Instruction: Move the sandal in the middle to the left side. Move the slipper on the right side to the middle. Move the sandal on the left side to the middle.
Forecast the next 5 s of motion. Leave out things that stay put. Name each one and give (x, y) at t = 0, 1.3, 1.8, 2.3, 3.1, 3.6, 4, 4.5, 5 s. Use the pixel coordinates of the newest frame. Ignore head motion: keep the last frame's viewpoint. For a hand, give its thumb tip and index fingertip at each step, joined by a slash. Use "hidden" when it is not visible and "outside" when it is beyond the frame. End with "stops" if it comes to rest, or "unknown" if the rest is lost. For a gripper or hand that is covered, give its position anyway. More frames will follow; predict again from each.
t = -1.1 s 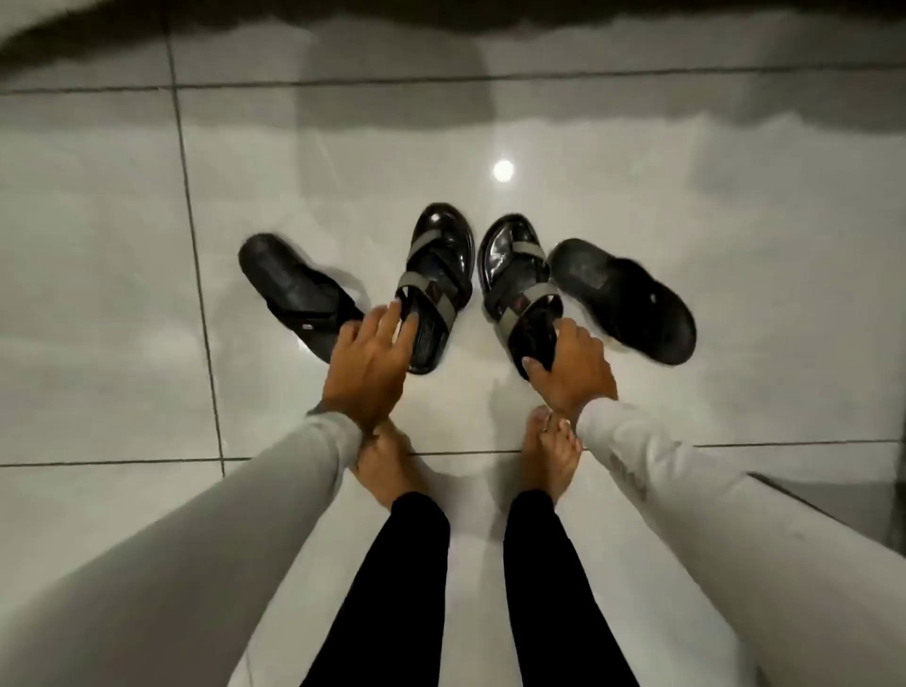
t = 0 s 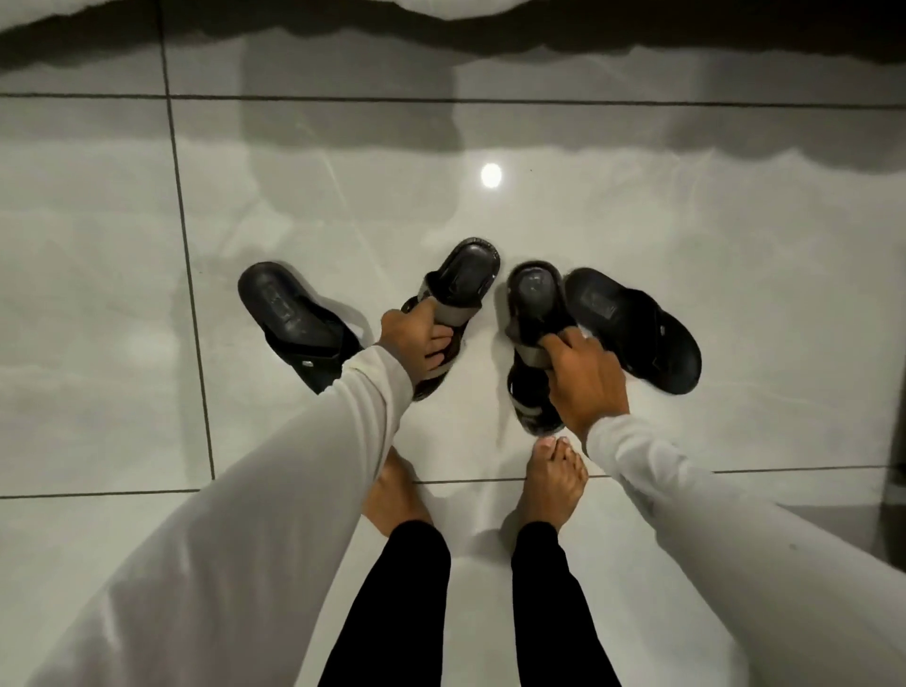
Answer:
black sandal with grey straps: (446, 314) (250, 365) (174, 382) (174, 382) (174, 382) (174, 382) (174, 382) (165, 360) (226, 340)
black sandal with grey straps: (537, 344) (330, 353) (253, 363) (253, 363) (253, 363) (253, 363) (253, 363) (253, 363) (301, 338)
black flip-flop slipper: (297, 326) (297, 326) (297, 326) (412, 329) (557, 285) (648, 233) stops
black flip-flop slipper: (634, 329) (634, 329) (634, 329) (624, 322) (628, 288) (717, 227) (718, 241) stops
left hand: (438, 301)/(446, 323) (202, 404)/(213, 378) (211, 370)/(217, 328) (434, 372)/(436, 346) (580, 335)/(590, 303) (682, 279)/(699, 237) (500, 371)/(494, 310) (164, 414)/(147, 360) (212, 363)/(203, 350)
right hand: (563, 380)/(547, 347) (299, 387)/(292, 368) (362, 355)/(345, 317) (636, 366)/(650, 328) (643, 342)/(637, 318) (750, 290)/(737, 252) (595, 345)/(613, 275) (263, 407)/(262, 348) (301, 350)/(301, 333)

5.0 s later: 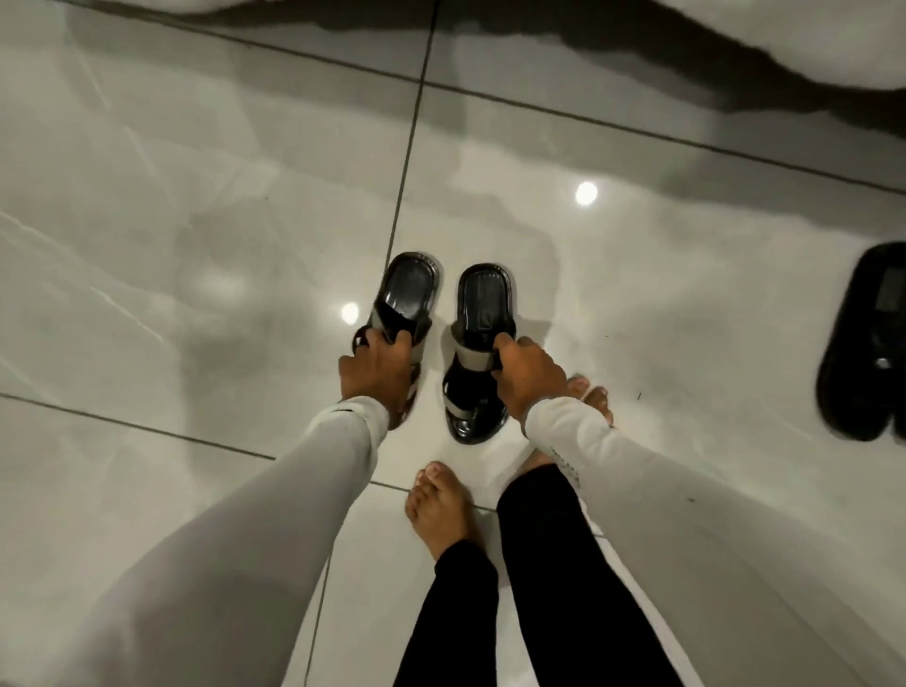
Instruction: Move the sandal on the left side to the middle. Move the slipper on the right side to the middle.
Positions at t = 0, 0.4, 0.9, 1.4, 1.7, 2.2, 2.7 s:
black sandal with grey straps: (396, 333) (492, 253) (503, 224) (498, 238) stops
black sandal with grey straps: (478, 353) (556, 272) (565, 237) stops
black flip-flop slipper: (864, 340) (864, 340) (864, 340) (864, 340) (864, 340) (878, 330) outside
left hand: (405, 363)/(395, 345) (496, 275)/(495, 242) (515, 263)/(506, 203) (715, 419)/(711, 334) (847, 439)/(838, 372) (899, 393)/outside outside
right hand: (501, 374)/(501, 355) (578, 281)/(581, 258) (593, 279)/(608, 211) (851, 447)/(890, 385) outside outside outside

